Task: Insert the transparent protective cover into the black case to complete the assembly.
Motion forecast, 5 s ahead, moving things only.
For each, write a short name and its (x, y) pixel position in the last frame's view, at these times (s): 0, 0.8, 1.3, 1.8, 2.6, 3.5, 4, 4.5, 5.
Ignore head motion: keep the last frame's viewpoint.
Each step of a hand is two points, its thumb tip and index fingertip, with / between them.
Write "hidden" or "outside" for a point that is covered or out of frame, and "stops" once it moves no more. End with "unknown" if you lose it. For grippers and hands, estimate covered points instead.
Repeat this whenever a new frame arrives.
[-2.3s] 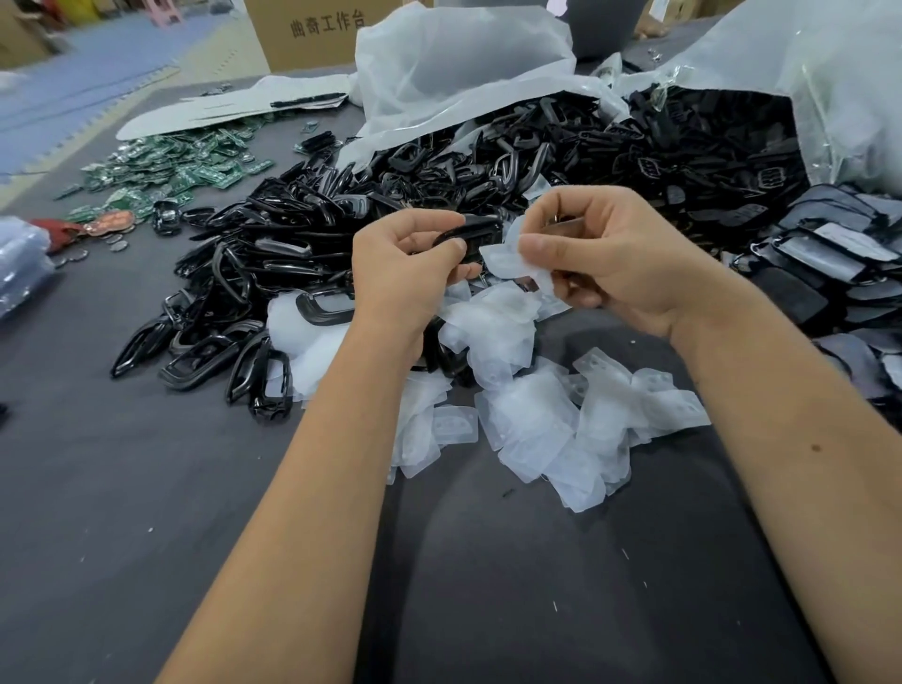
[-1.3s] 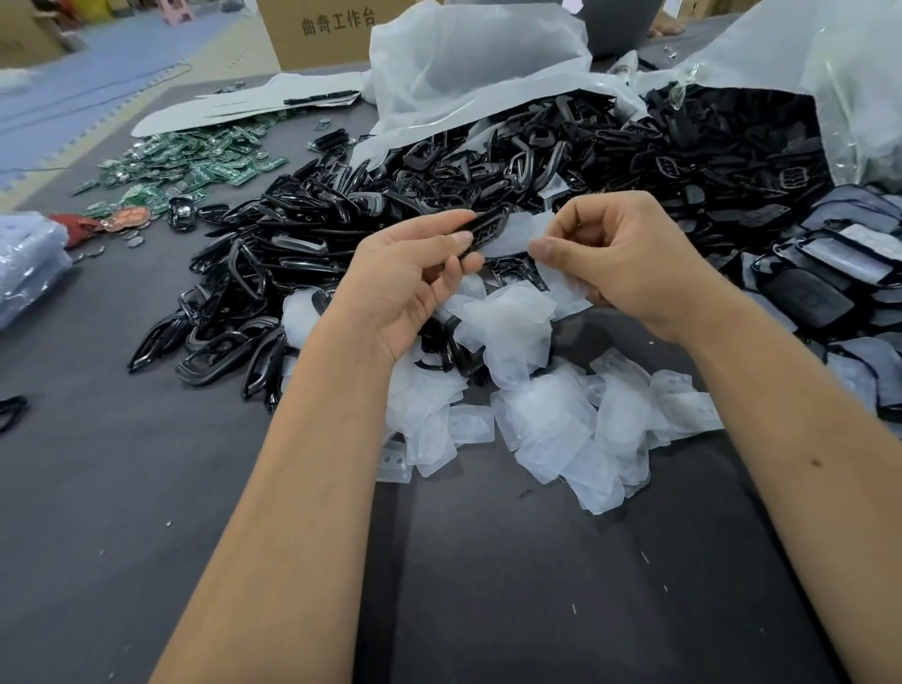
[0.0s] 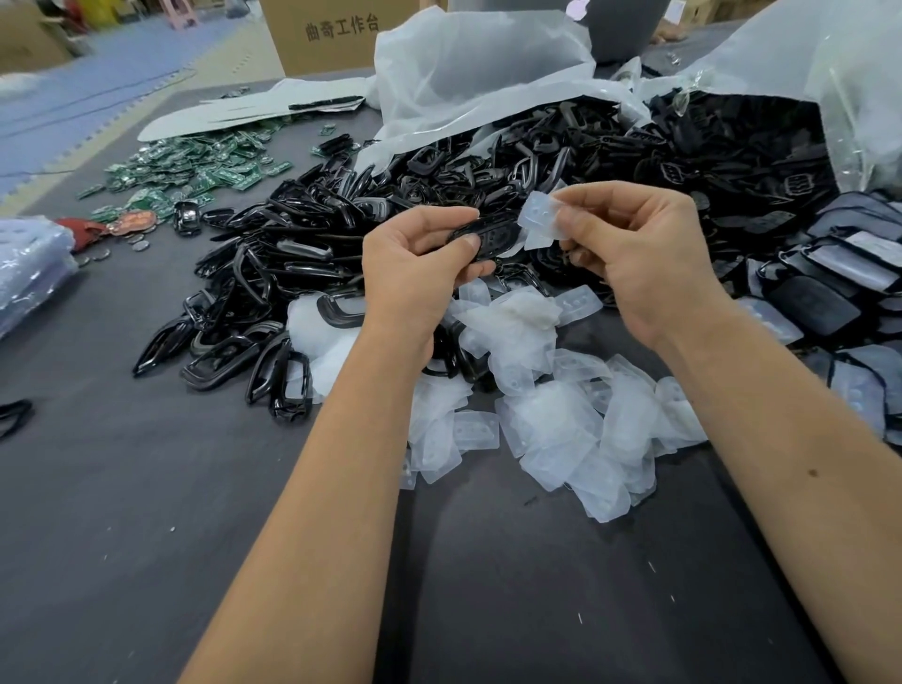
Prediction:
black key fob case: (489, 234) (489, 245) (508, 248) (511, 243) (512, 247) (521, 246) (514, 247) (511, 254) (501, 248)
translucent protective cover: (540, 220) (528, 233) (517, 246) (515, 244) (513, 249) (521, 249) (512, 250) (511, 255) (503, 251)
left hand: (470, 249)/(473, 224) (446, 247)/(494, 224) (465, 248)/(512, 229) (503, 256)/(510, 229) (500, 257)/(508, 233) (504, 253)/(508, 235) (499, 257)/(503, 239) (495, 256)/(497, 238) (493, 256)/(493, 237)
right hand: (557, 217)/(554, 204) (545, 217)/(552, 216) (532, 220)/(553, 234) (534, 220)/(552, 234) (527, 225)/(547, 238) (523, 240)/(531, 241) (518, 241)/(520, 245) (529, 240)/(518, 243) (529, 242)/(521, 240)

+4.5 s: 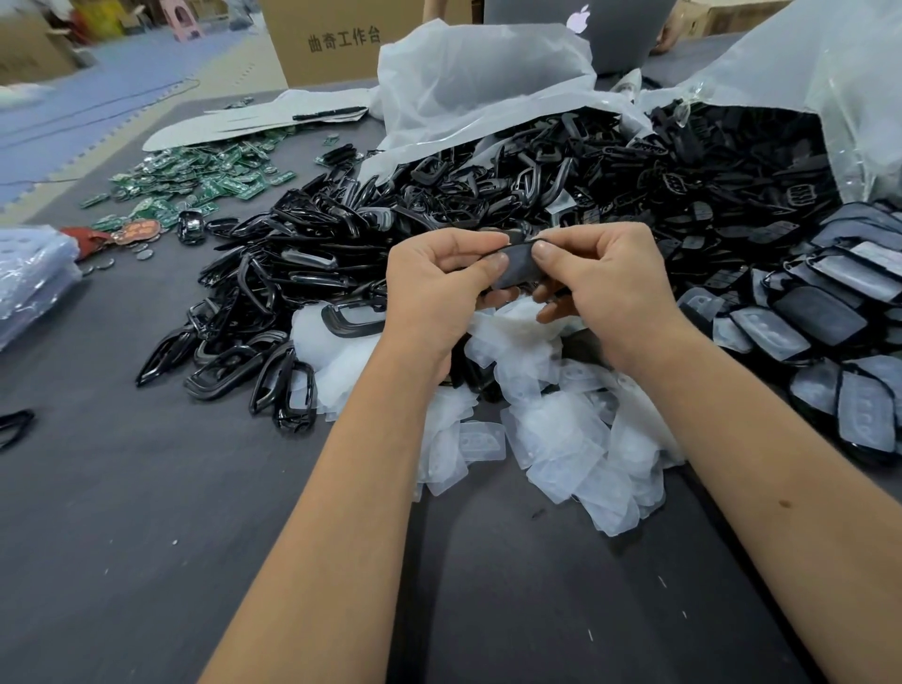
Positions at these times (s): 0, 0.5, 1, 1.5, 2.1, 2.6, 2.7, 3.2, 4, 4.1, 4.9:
black key fob case: (516, 264) (507, 258) (513, 234) (504, 236) (509, 242) (511, 251) (514, 250) (508, 244) (500, 244) (500, 229) (510, 235)
translucent protective cover: (516, 265) (508, 261) hidden hidden hidden (512, 251) (515, 251) (509, 244) hidden hidden hidden
left hand: (500, 266)/(502, 248) (498, 266)/(499, 247) (485, 237)/(497, 238) (483, 233)/(497, 235) (461, 211)/(492, 246) (497, 260)/(498, 244) (500, 260)/(506, 246) (505, 237)/(476, 237) (471, 224)/(484, 244) (464, 213)/(486, 233) (488, 229)/(497, 223)
right hand: (534, 250)/(524, 253) (534, 252)/(527, 251) (524, 239)/(527, 246) (529, 256)/(526, 231) (547, 255)/(536, 243) (541, 233)/(530, 241) (538, 236)/(530, 242) (536, 236)/(536, 241) (522, 261)/(515, 244) (524, 249)/(519, 244) (546, 248)/(533, 219)

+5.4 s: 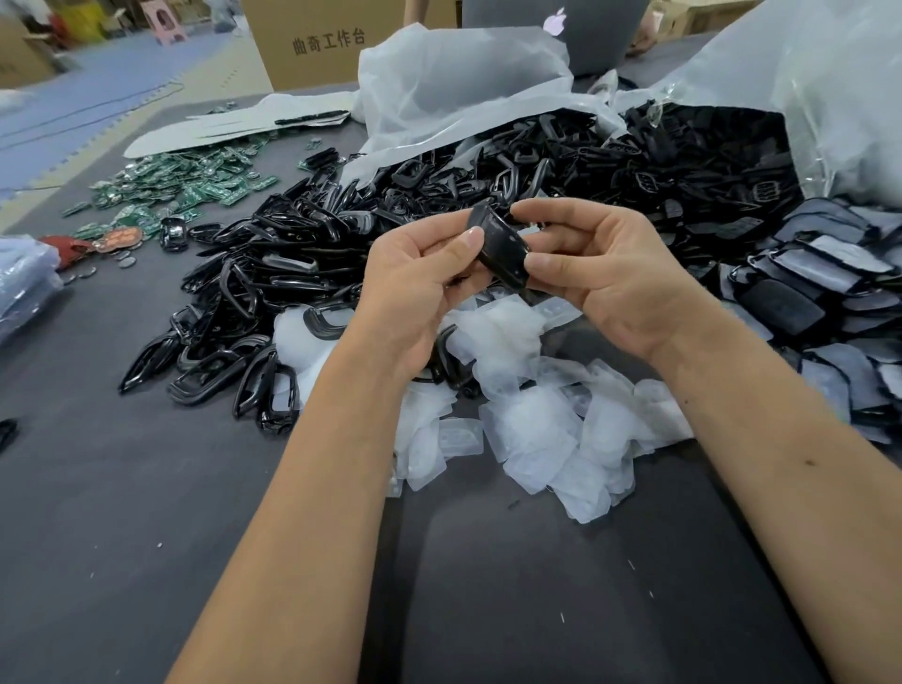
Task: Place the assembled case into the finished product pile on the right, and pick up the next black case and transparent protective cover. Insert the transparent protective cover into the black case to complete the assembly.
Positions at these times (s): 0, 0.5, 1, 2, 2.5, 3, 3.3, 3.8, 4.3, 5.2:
black key fob case: (500, 245) (749, 286) hidden hidden hidden hidden hidden hidden hidden hidden
black key fob case frame: hidden hidden hidden hidden hidden (457, 265) (414, 233) (468, 269) (446, 270) (479, 258)
black button insert: hidden hidden hidden (576, 224) (567, 233) (565, 233) (562, 234) (532, 284) (521, 244) (546, 222)
left hand: (476, 244)/(488, 228) (683, 308)/(701, 309) (656, 269)/(631, 293) (440, 246)/(454, 223) (478, 242)/(465, 221) (444, 267)/(465, 254) (408, 241)/(435, 220) (474, 239)/(481, 228) (449, 240)/(457, 252) (450, 267)/(463, 245)
right hand: (528, 271)/(516, 219) (774, 283)/(719, 280) (757, 257)/(695, 266) (568, 220)/(561, 238) (558, 230)/(552, 245) (557, 230)/(551, 248) (552, 235)/(545, 247) (508, 261)/(511, 271) (528, 258)/(515, 233) (529, 238)/(554, 235)

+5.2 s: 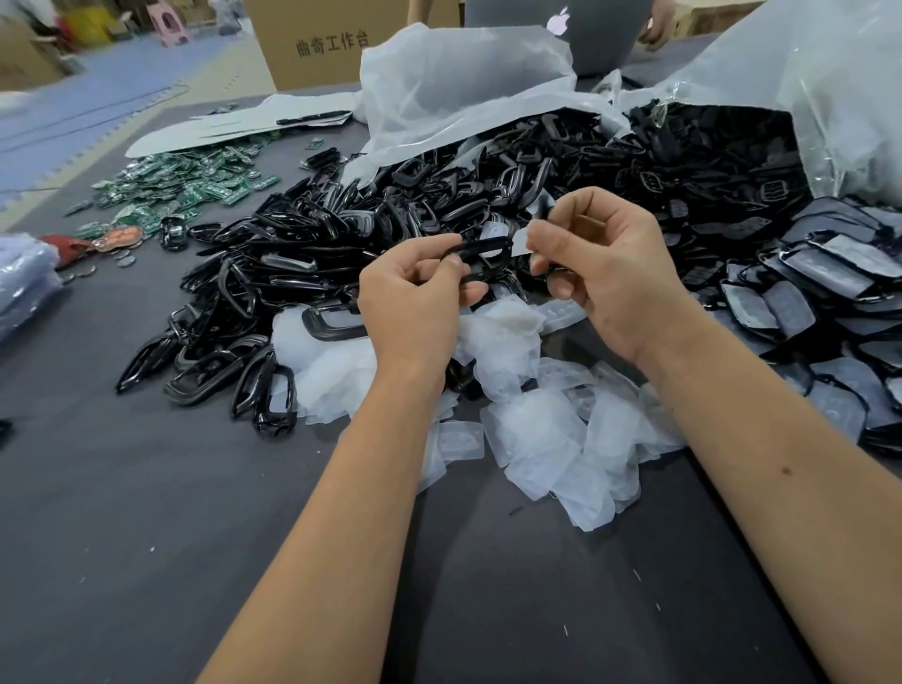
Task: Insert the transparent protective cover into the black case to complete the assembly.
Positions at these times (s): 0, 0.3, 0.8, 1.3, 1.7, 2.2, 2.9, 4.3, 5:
black key fob case frame: (478, 257) (484, 263) (487, 264) (482, 274) (490, 265) (506, 247) (492, 258) (359, 212) (469, 250)
black button insert: (547, 220) (544, 220) (507, 241) (485, 266) (493, 262) (508, 245) (494, 254) (360, 211) (469, 249)
translucent protective cover: hidden hidden hidden hidden hidden hidden hidden (342, 488) (498, 258)
left hand: (449, 266)/(462, 243) (447, 277)/(468, 245) (452, 288)/(472, 244) (455, 280)/(479, 259) (463, 271)/(478, 256) (485, 247)/(491, 237) (483, 260)/(482, 244) (346, 222)/(340, 211) (462, 265)/(466, 239)
right hand: (529, 237)/(554, 233) (533, 235)/(515, 212) (525, 243)/(505, 235) (498, 268)/(504, 267) (498, 264)/(508, 267) (515, 245)/(518, 245) (499, 255)/(518, 246) (381, 477)/(386, 484) (504, 234)/(514, 230)

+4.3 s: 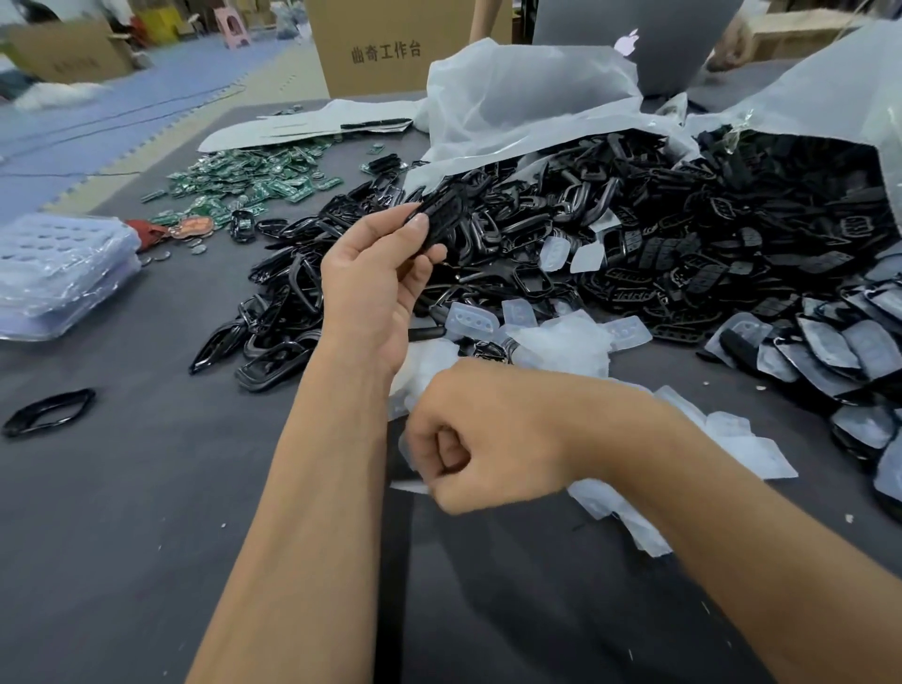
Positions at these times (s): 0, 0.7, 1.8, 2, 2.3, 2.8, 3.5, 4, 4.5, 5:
black key fob case frame: (438, 219) (539, 263) (546, 268) (554, 266) (557, 272) (556, 275) (557, 276) (558, 276) (559, 276) (566, 276)
black button insert: (440, 219) (539, 262) hidden hidden hidden hidden hidden hidden hidden hidden
translucent protective cover: (410, 485) (570, 273) (559, 265) (559, 271) (560, 275) stops
left hand: (424, 228)/(420, 217) (530, 277)/(537, 252) (522, 269)/(551, 250) (519, 267)/(551, 248) (525, 271)/(553, 255) (540, 280)/(555, 256) (549, 278)/(553, 260) (543, 278)/(553, 260) (540, 274)/(551, 260) (549, 277)/(553, 261)
right hand: (446, 479)/(455, 486) (578, 250)/(589, 247) (572, 248)/(588, 254) (569, 254)/(590, 261) (572, 253)/(596, 262) (571, 253)/(594, 262) (570, 254)/(593, 264) (567, 253)/(592, 265) (570, 256)/(607, 259) (567, 274)/(574, 273)

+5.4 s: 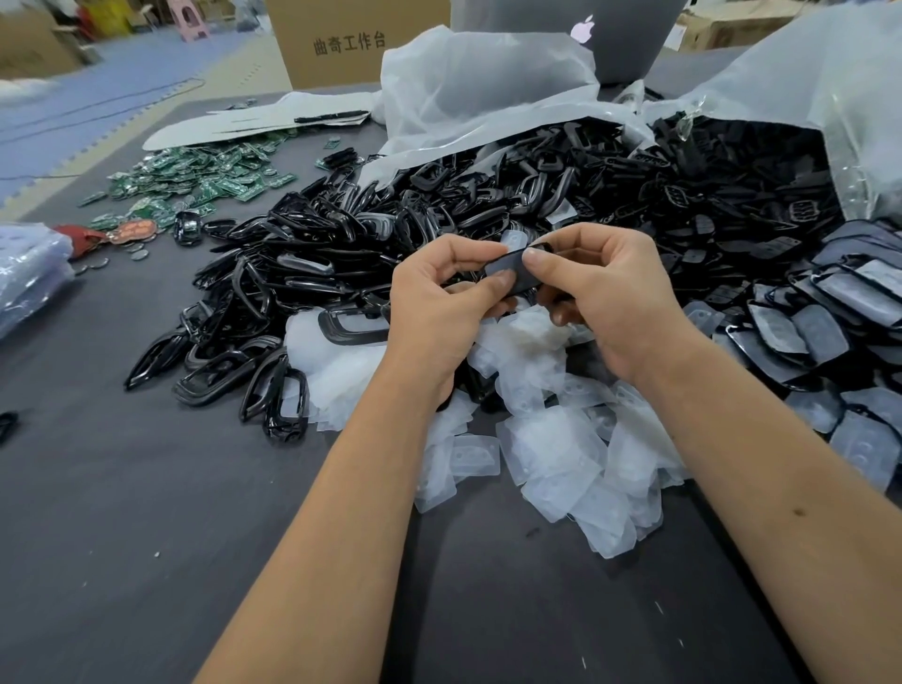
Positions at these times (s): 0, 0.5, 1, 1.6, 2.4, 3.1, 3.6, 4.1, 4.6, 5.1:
black key fob case frame: (514, 271) (511, 276) (512, 277) (491, 248) (505, 234) (515, 268) (519, 227) (509, 226) (512, 241) (500, 254)
black button insert: hidden hidden hidden (493, 249) (508, 236) (515, 232) (520, 228) (512, 227) (514, 242) (501, 255)
left hand: (508, 281)/(504, 260) (507, 279)/(501, 263) (498, 277)/(498, 264) (444, 221)/(483, 251) (482, 245)/(493, 251) (494, 255)/(487, 260) (503, 249)/(506, 238) (496, 242)/(496, 242) (490, 250)/(493, 231) (472, 250)/(484, 235)
right hand: (526, 259)/(532, 263) (530, 257)/(536, 264) (544, 258)/(527, 263) (519, 257)/(520, 257) (527, 262)/(532, 237) (543, 266)/(537, 250) (543, 265)/(547, 241) (547, 249)/(534, 233) (548, 256)/(537, 228) (534, 278)/(519, 234)

